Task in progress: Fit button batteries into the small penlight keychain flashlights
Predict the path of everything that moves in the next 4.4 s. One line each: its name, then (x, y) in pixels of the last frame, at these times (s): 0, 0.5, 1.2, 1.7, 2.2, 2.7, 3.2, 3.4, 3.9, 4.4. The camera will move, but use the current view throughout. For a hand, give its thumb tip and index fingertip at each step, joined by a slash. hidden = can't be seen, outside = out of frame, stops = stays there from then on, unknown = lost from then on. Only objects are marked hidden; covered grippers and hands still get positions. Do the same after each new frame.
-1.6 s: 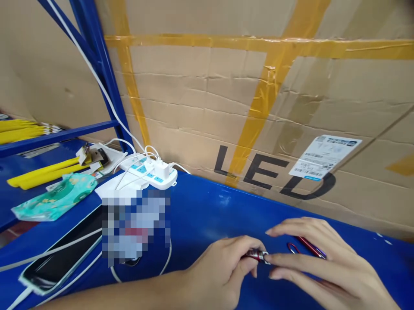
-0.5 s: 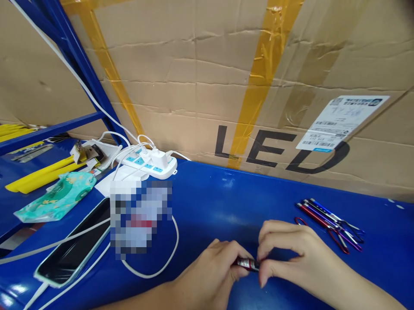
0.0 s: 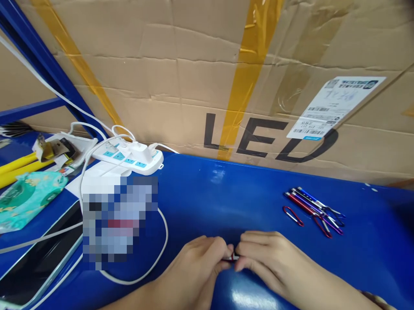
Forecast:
red penlight with silver end cap: (229, 257) (222, 243) (227, 255) (225, 256) (224, 250) (222, 247) (221, 241) (223, 247) (226, 259) (228, 264)
left hand: (220, 257)/(226, 276) (220, 245)/(234, 249) (227, 257)/(232, 267) (222, 256)/(231, 266) (220, 251)/(234, 246) (221, 248)/(233, 248) (222, 244)/(230, 251) (224, 249)/(235, 254) (223, 260)/(225, 271) (230, 269)/(230, 273)
right hand: (234, 256)/(239, 279) (226, 237)/(240, 264) (244, 246)/(243, 261) (232, 249)/(237, 257) (226, 243)/(234, 251) (235, 246)/(237, 249) (246, 239)/(241, 245) (243, 244)/(242, 244) (240, 245)/(240, 261) (241, 249)/(239, 262)

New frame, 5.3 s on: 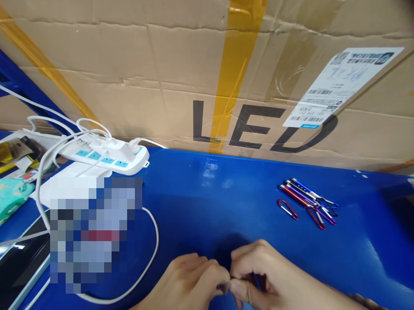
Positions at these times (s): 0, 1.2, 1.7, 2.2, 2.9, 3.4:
red penlight with silver end cap: (223, 288) (202, 242) (200, 235) (204, 251) (213, 285) (220, 279)
left hand: (224, 278)/(225, 294) (212, 249)/(218, 244) (203, 239)/(214, 234) unknown
right hand: (235, 277)/(238, 306) outside outside outside/(150, 300) (226, 283)/(222, 286) (225, 287)/(224, 285)

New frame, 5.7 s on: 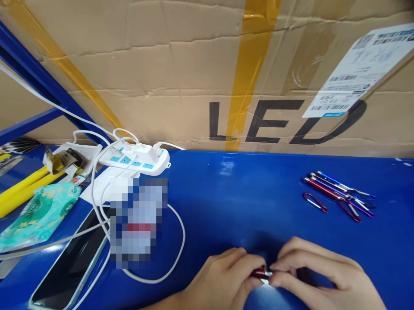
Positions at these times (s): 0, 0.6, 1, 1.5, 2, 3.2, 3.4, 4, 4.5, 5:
red penlight with silver end cap: (260, 273) (255, 269) (250, 261) (241, 245) (244, 247) (247, 252) (249, 256) (251, 258) (255, 265) (254, 273)
left hand: (264, 276)/(268, 278) (262, 277)/(270, 276) (262, 268)/(264, 271) (245, 246)/(253, 247) (249, 248)/(254, 245) (253, 253)/(259, 249) (255, 258)/(263, 254) (257, 262)/(265, 259) (255, 267)/(267, 265) (254, 276)/(261, 280)
right hand: (267, 272)/(273, 286) (259, 264)/(269, 276) (269, 268)/(259, 255) (273, 237)/(256, 227) (275, 244)/(262, 228) (276, 253)/(262, 235) (275, 252)/(262, 233) (278, 256)/(264, 237) (266, 263)/(262, 258) (260, 269)/(268, 276)

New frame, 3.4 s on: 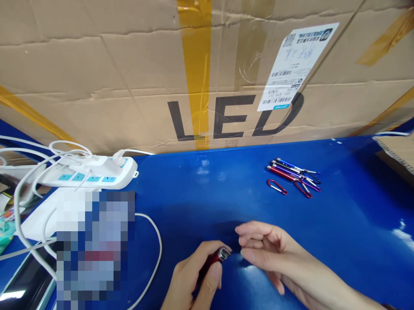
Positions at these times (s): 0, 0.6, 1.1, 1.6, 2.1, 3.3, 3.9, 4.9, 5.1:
red penlight with silver end cap: (217, 257) (219, 259) (222, 265) (225, 273) (229, 274) (222, 273) (222, 267) (218, 262) (220, 262)
left hand: (219, 260)/(231, 251) (222, 263)/(233, 256) (223, 268)/(236, 261) (224, 276)/(232, 278) (226, 274)/(236, 263) (220, 272)/(225, 288) (219, 268)/(234, 265) (219, 264)/(230, 261) (223, 268)/(234, 260)
right hand: (237, 249)/(229, 230) (238, 253)/(230, 234) (229, 263)/(226, 258) (229, 267)/(236, 272) (227, 267)/(235, 276) (236, 256)/(236, 273) (227, 265)/(236, 268) (235, 261)/(225, 256) (234, 262)/(223, 257)

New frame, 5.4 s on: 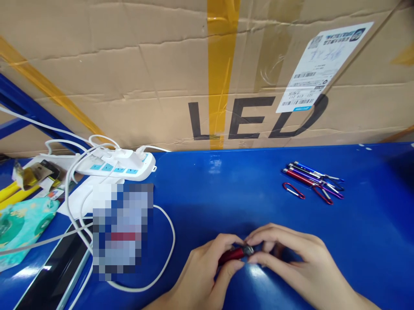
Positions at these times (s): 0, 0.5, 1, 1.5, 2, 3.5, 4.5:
red penlight with silver end cap: (235, 254) (232, 251) (243, 261) (242, 266) (230, 246) (240, 267) (231, 253)
left hand: (236, 259)/(246, 248) (232, 254)/(242, 234) (245, 263)/(255, 258) (240, 264)/(254, 256) (229, 247)/(243, 245) (242, 266)/(249, 266) (234, 257)/(244, 251)
right hand: (248, 254)/(246, 249) (250, 244)/(243, 247) (244, 259)/(251, 262) (243, 267)/(255, 276) (252, 250)/(247, 245) (241, 258)/(248, 267) (246, 246)/(248, 255)

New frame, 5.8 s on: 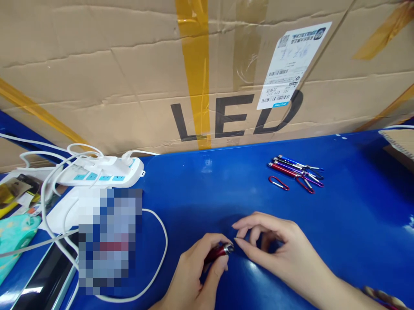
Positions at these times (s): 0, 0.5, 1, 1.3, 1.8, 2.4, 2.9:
red penlight with silver end cap: (220, 251) (220, 247) (227, 257) (229, 266) (225, 258) (221, 253) (225, 261)
left hand: (223, 252)/(233, 248) (219, 248)/(233, 246) (222, 258)/(235, 261) (224, 263)/(232, 275) (223, 258)/(234, 255) (220, 252)/(234, 252) (225, 261)/(235, 262)
right hand: (238, 236)/(230, 232) (255, 253)/(231, 249) (246, 257)/(238, 262) (234, 261)/(241, 270) (230, 251)/(237, 261) (244, 251)/(231, 253) (226, 256)/(235, 258)

